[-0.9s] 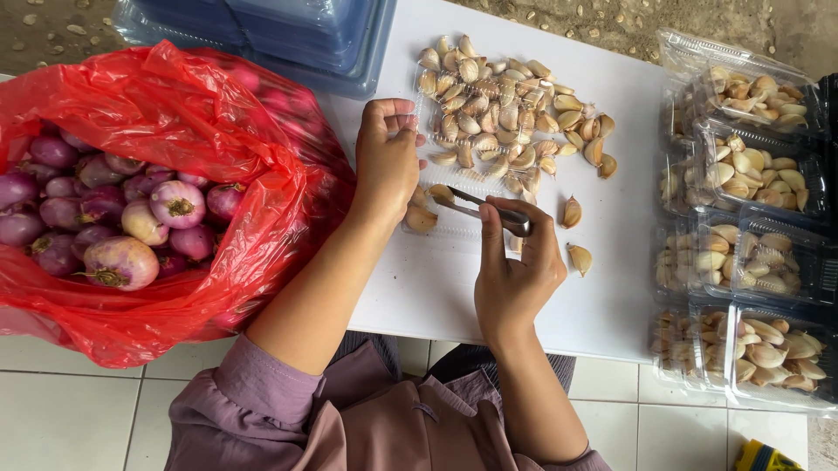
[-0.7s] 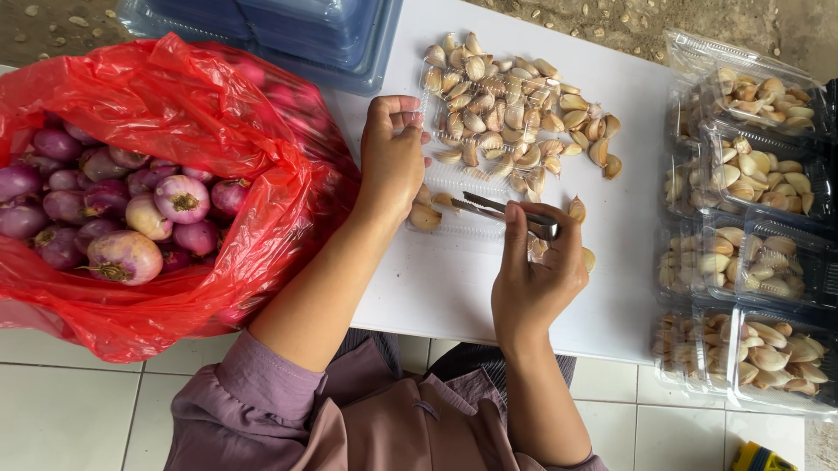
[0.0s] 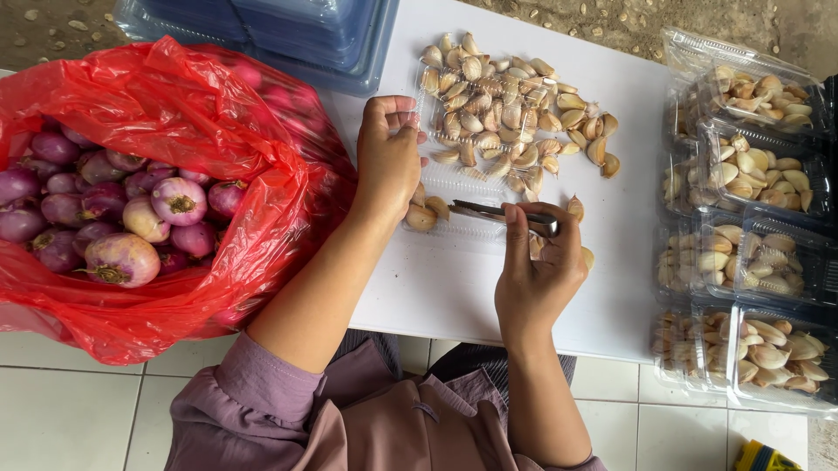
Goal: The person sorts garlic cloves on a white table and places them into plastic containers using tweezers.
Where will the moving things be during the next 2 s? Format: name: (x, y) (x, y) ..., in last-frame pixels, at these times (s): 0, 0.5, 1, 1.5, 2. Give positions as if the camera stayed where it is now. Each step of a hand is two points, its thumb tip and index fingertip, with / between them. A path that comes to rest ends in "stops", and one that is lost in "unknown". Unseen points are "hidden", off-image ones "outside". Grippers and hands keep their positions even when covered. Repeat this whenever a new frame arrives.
metal tweezers: (505, 216) (630, 219) (626, 229) (530, 208) (534, 215)
brownish garlic clove: (575, 208) (575, 208) (577, 215) (478, 198) (478, 194)
right hand: (515, 207)/(524, 211) (654, 204)/(663, 216) (639, 213)/(648, 224) (531, 199)/(544, 201) (543, 206)/(553, 209)

